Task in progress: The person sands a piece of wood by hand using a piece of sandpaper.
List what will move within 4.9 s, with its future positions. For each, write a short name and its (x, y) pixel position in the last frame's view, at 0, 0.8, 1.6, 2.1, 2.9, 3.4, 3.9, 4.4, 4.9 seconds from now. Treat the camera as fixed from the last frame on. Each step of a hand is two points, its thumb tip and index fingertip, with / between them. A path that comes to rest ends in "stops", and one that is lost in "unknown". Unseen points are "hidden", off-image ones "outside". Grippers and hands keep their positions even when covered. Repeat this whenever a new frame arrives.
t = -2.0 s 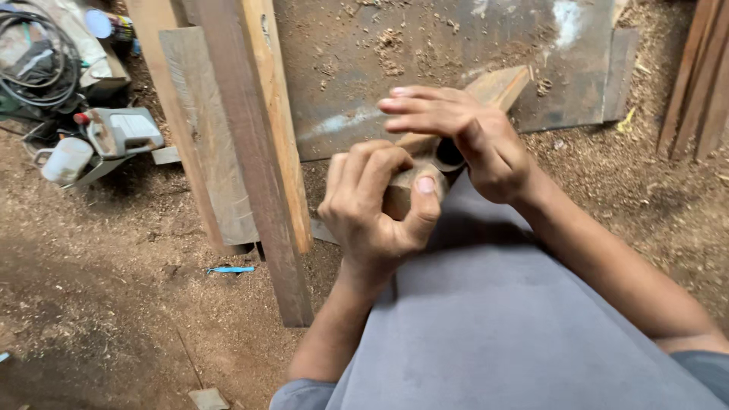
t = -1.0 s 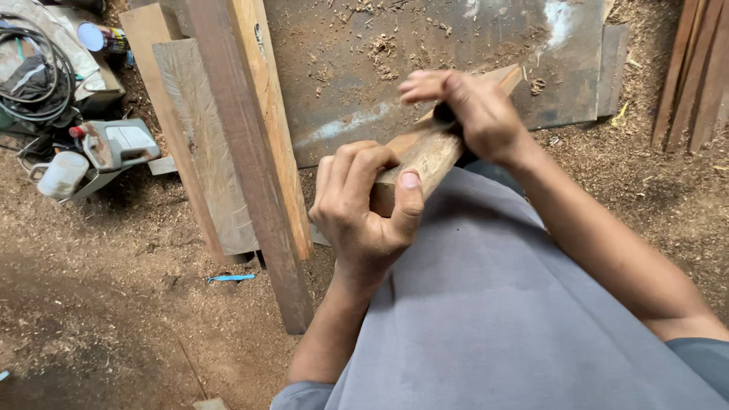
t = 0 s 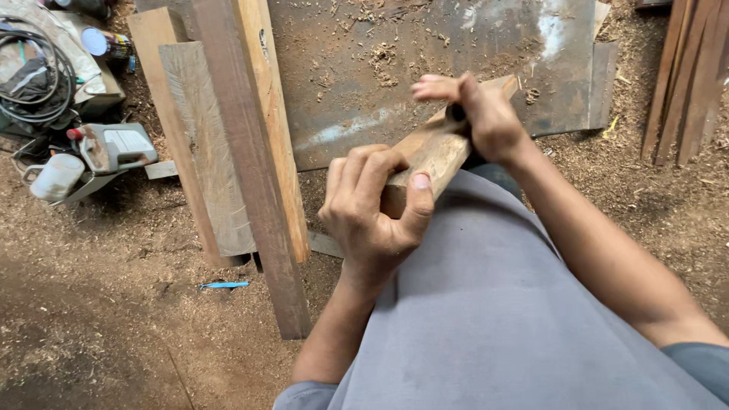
light brown wooden plank with rounded edge: (444, 142) (447, 142) (445, 143) (447, 161) (440, 152) (446, 149) (432, 150) (445, 152) (450, 141)
dark rolled piece of sandpaper: (457, 114) (460, 109) (457, 118) (457, 133) (454, 147) (455, 115) (440, 140) (451, 139) (462, 104)
left hand: (422, 174)/(403, 166) (424, 176)/(403, 166) (426, 174)/(403, 164) (433, 180)/(410, 172) (417, 160)/(401, 157) (418, 166)/(402, 163) (420, 168)/(401, 166) (422, 174)/(404, 169) (419, 166)/(401, 164)
right hand: (460, 69)/(411, 94) (471, 62)/(417, 83) (466, 76)/(410, 86) (472, 90)/(422, 107) (466, 106)/(405, 116) (467, 67)/(414, 99) (460, 109)/(406, 124) (461, 103)/(412, 119) (474, 59)/(428, 92)

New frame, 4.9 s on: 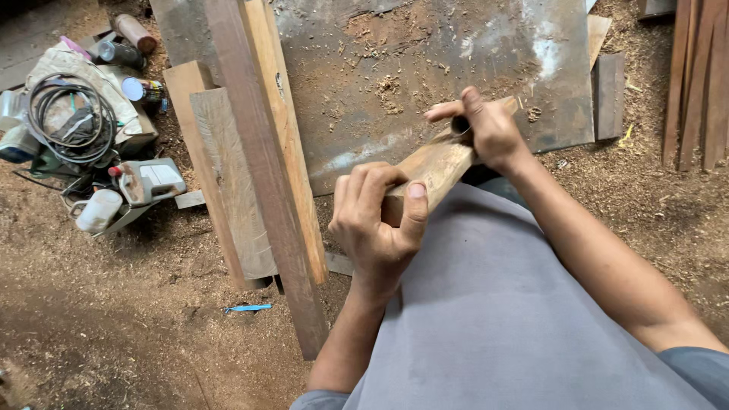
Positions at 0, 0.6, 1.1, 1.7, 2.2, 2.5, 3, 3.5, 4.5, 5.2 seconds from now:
light brown wooden plank with rounded edge: (444, 158) (438, 172) (442, 166) (436, 165) (438, 157) (444, 142) (441, 152) (440, 151) (435, 149) (432, 149)
dark rolled piece of sandpaper: (460, 126) (439, 158) (444, 144) (431, 160) (435, 152) (430, 186) (445, 139) (457, 138) (442, 150) (448, 150)
left hand: (417, 182)/(402, 182) (421, 183)/(405, 183) (424, 188)/(405, 185) (410, 182)/(395, 179) (420, 192)/(400, 184) (415, 190)/(397, 183) (422, 197)/(402, 188) (426, 193)/(403, 185) (413, 189)/(398, 179) (419, 190)/(402, 181)
right hand: (467, 86)/(428, 118) (448, 128)/(408, 154) (447, 115)/(410, 132) (443, 135)/(400, 157) (441, 130)/(400, 149) (448, 168)/(403, 173) (448, 116)/(411, 130) (464, 124)/(425, 117) (440, 130)/(408, 133) (449, 126)/(412, 134)

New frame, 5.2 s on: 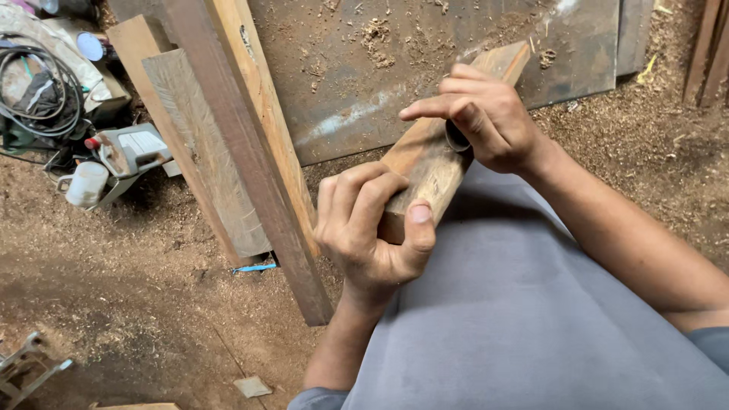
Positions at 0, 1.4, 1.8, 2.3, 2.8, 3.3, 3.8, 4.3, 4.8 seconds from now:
dark rolled piece of sandpaper: (458, 134) (452, 143) (459, 122) (444, 155) (461, 126) (447, 138) (453, 148) (454, 115) (437, 146)
right hand: (460, 111)/(414, 111) (452, 115)/(414, 119) (446, 95)/(420, 105) (447, 141)/(412, 134) (434, 111)/(420, 113) (450, 121)/(415, 128) (446, 129)/(416, 137) (449, 84)/(415, 106) (464, 124)/(393, 139)

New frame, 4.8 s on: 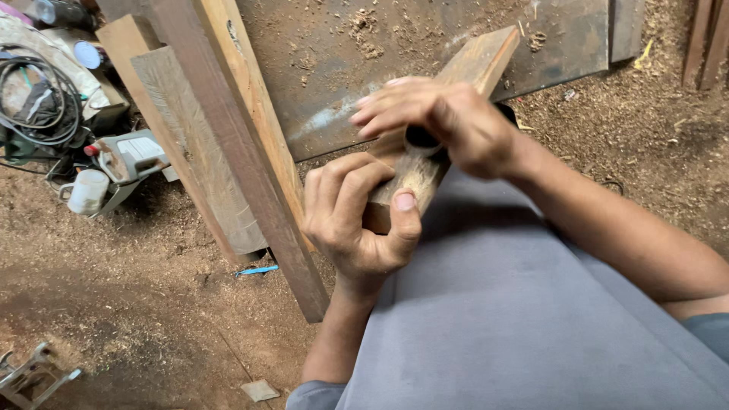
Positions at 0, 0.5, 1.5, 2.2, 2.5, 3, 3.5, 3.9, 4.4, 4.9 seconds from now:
light brown wooden plank with rounded edge: (433, 142) (433, 141) (443, 146) (446, 161) (433, 168) (435, 153) (426, 178) (418, 162) (421, 167) (423, 166)
dark rolled piece of sandpaper: (423, 138) (424, 135) (454, 88) (454, 102) (442, 121) (442, 88) (445, 111) (436, 109) (424, 140) (438, 151)
left hand: (407, 189)/(388, 173) (408, 190)/(389, 173) (408, 174)/(395, 167) (390, 163)/(398, 157) (385, 166)/(389, 152) (402, 158)/(409, 147) (387, 191)/(396, 181) (335, 211)/(359, 208) (362, 203)/(379, 201) (361, 211)/(378, 207)
right hand: (446, 113)/(381, 134) (440, 106)/(389, 127) (460, 29)/(407, 85) (463, 45)/(394, 90) (457, 85)/(391, 106) (446, 41)/(395, 79) (450, 53)/(386, 92) (441, 78)/(396, 94) (453, 124)/(394, 126) (450, 136)/(400, 136)

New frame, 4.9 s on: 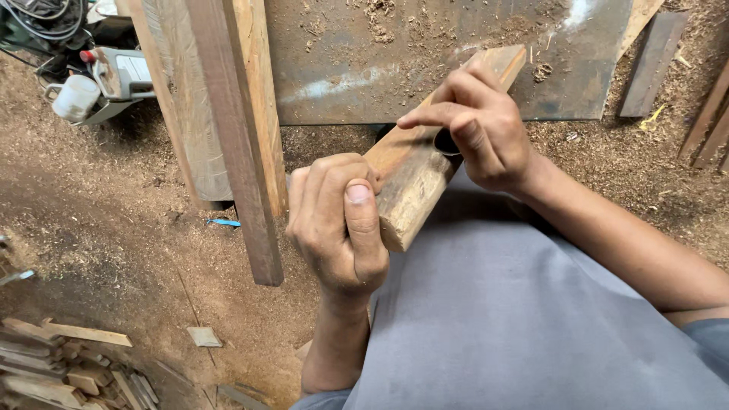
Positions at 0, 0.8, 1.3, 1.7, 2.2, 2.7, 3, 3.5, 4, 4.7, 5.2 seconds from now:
dark rolled piece of sandpaper: (448, 141) (456, 135) (442, 152) (444, 156) (436, 154) (447, 140) (449, 138) (450, 134) (422, 131) (439, 122) (431, 151)
left hand: (356, 181)/(374, 182) (348, 193)/(368, 194) (349, 193)/(369, 193) (348, 189)/(367, 188) (348, 191)/(368, 189) (344, 184)/(363, 184) (354, 187)/(373, 190) (345, 182)/(369, 185) (336, 182)/(360, 185) (344, 179)/(365, 178) (328, 184)/(354, 186)
right hand: (464, 127)/(411, 118) (440, 104)/(429, 109) (429, 118)/(422, 130) (442, 116)/(434, 132) (413, 114)/(433, 131) (426, 94)/(444, 118) (431, 86)/(444, 120) (438, 76)/(446, 106) (423, 91)/(381, 125) (431, 77)/(394, 112) (447, 114)/(388, 147)

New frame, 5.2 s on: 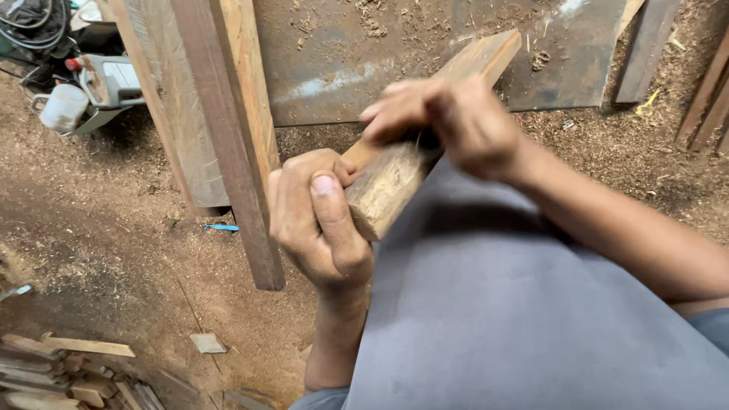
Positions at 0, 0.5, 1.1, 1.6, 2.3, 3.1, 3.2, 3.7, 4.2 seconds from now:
light brown wooden plank with rounded edge: (419, 143) (418, 134) (423, 139) (425, 130) (423, 137) (430, 145) (434, 133) (436, 128) (430, 124)
dark rolled piece of sandpaper: (426, 138) (448, 92) (433, 124) (437, 95) (426, 110) (433, 134) (447, 95) (454, 106) (456, 120)
left hand: (322, 175)/(348, 177) (312, 178)/(340, 179) (328, 179)/(355, 178) (328, 173)/(354, 172) (439, 200)/(370, 148) (426, 211)/(389, 160) (422, 206)/(385, 160) (423, 211)/(386, 163) (418, 204)/(380, 157)
right hand: (442, 98)/(382, 136) (471, 45)/(434, 80) (446, 141)/(404, 106) (446, 54)/(409, 76) (438, 79)/(404, 85) (463, 112)/(424, 90) (479, 60)/(429, 58) (475, 89)/(428, 81) (466, 66)/(426, 48)

